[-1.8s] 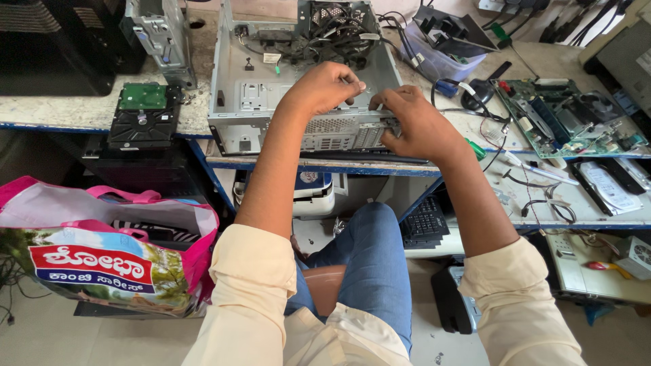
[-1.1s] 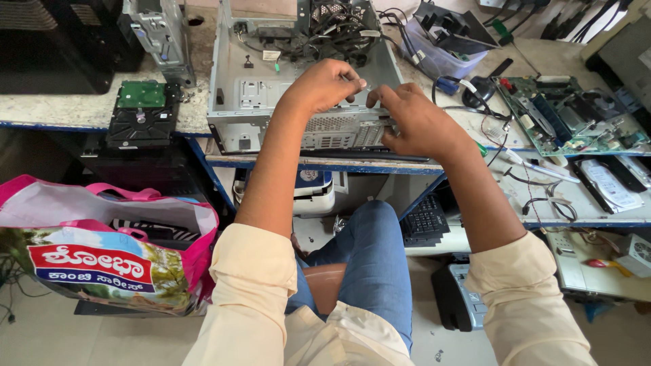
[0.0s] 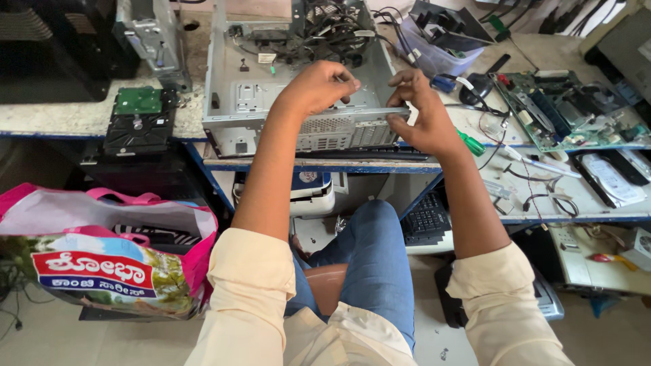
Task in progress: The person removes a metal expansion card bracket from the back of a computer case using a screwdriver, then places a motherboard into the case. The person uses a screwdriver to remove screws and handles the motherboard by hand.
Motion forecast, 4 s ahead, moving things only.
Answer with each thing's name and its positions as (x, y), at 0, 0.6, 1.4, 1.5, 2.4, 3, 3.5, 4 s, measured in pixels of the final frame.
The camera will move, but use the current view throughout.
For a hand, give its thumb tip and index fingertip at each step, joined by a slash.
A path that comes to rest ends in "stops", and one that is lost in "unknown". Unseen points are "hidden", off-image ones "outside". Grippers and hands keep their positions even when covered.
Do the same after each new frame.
right hand: (387, 118)/(396, 82) (395, 127)/(405, 90) (563, 138)/(571, 127) (559, 137)/(565, 124) (513, 178)/(523, 176) (526, 105)/(524, 102) (518, 106)/(524, 98) (508, 65)/(515, 64)

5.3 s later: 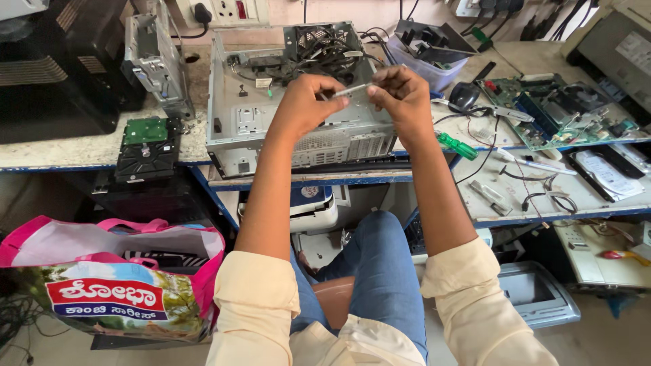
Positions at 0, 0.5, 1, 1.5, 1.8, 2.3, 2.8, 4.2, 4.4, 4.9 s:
thin metal slot cover strip: (352, 90) (354, 111) (379, 127) (378, 135) (373, 139) (379, 136) (381, 136) (378, 141) stops
left hand: (347, 104)/(346, 96) (350, 119)/(349, 113) (350, 106)/(347, 106) stops
right hand: (370, 89)/(376, 80) (362, 123)/(360, 108) (381, 149)/(376, 121) (385, 142)/(373, 118) (381, 142)/(363, 115) (390, 127)/(371, 113) (388, 121)/(372, 115) (384, 141)/(375, 112) stops

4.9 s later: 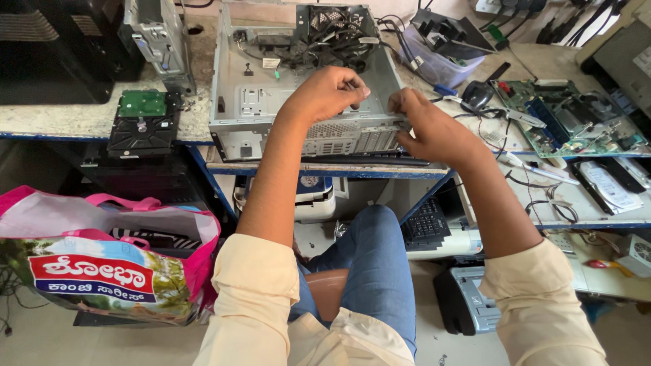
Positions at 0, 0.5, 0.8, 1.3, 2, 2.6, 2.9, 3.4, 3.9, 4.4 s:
left hand: (367, 93)/(362, 95) (368, 93)/(364, 94) (368, 94)/(364, 95) (369, 92)/(363, 95) (369, 93)/(364, 94) (368, 96)/(363, 96) (369, 95)/(364, 94) (370, 113)/(370, 107) (368, 118)/(377, 110) (367, 116)/(377, 105)
right hand: (401, 135)/(395, 105) (399, 137)/(396, 102) (400, 141)/(396, 108) (398, 139)/(389, 100) (402, 137)/(401, 107) (401, 142)/(400, 108) (407, 145)/(402, 109) (449, 84)/(423, 85) (406, 86)/(404, 105) (405, 88)/(404, 104)

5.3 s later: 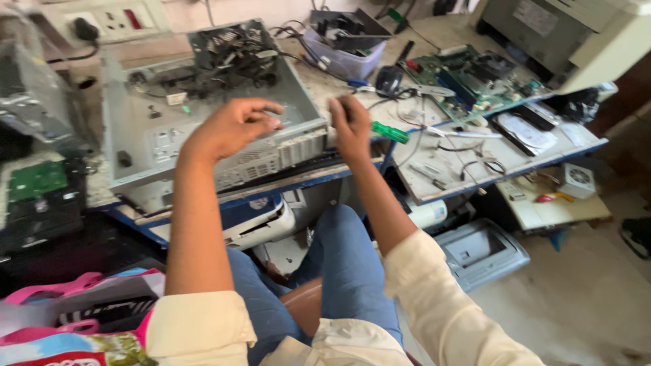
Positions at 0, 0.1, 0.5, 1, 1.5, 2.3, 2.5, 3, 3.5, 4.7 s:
metal expansion card retaining bracket: (427, 174) (427, 174) (420, 166) (407, 142) (291, 128) (282, 132) (280, 133) stops
left hand: (278, 126)/(283, 112) (271, 122)/(279, 108) (258, 110)/(269, 106) (264, 116)/(274, 113) (277, 134)/(283, 123) (276, 130)/(277, 126) (276, 133)/(277, 127) (274, 133)/(268, 132) (275, 134)/(266, 134) (264, 95)/(263, 119)
right hand: (332, 103)/(334, 112) (361, 118)/(366, 126) (424, 170)/(432, 159) (410, 153)/(421, 132) (301, 135)/(300, 113) (297, 131)/(292, 119) (292, 133)/(289, 121) (293, 133)/(288, 122) stops

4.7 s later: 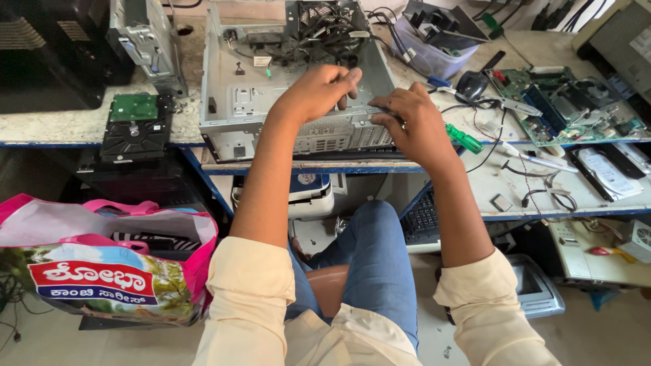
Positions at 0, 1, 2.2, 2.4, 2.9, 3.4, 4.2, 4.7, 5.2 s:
metal expansion card retaining bracket: (368, 115) (373, 115) (382, 110) (393, 113) (448, 133) (435, 130) (405, 110) (367, 118) (369, 117)
left hand: (360, 75)/(350, 99) (361, 134)/(358, 111) (366, 118)/(361, 110) (373, 101)/(362, 104) (373, 84)/(362, 101) (374, 85)/(359, 102) (373, 85)/(357, 102) (370, 84)/(351, 102) (364, 112)/(361, 106)
right hand: (375, 121)/(373, 105) (377, 132)/(372, 102) (367, 122)/(384, 101) (383, 119)/(401, 102) (434, 132)/(450, 114) (428, 130)/(436, 112) (411, 118)/(401, 95) (387, 124)/(372, 107) (386, 122)/(378, 104)

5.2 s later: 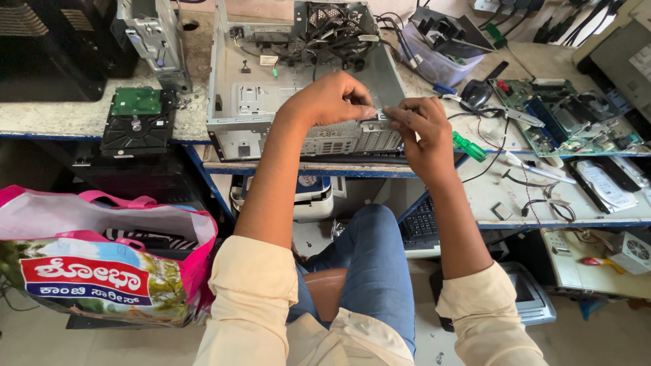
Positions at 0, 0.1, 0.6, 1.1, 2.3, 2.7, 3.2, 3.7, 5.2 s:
left hand: (372, 116)/(369, 110) (369, 119)/(368, 112) (367, 112)/(365, 108) (366, 77)/(355, 96) (372, 121)/(363, 112) (373, 125)/(364, 113) stops
right hand: (394, 126)/(387, 108) (394, 126)/(387, 110) (377, 128)/(389, 112) (369, 130)/(373, 112) (394, 117)/(397, 100) (391, 114)/(411, 97) (386, 127)/(408, 95) (387, 118)/(395, 93) (381, 125)/(381, 116)

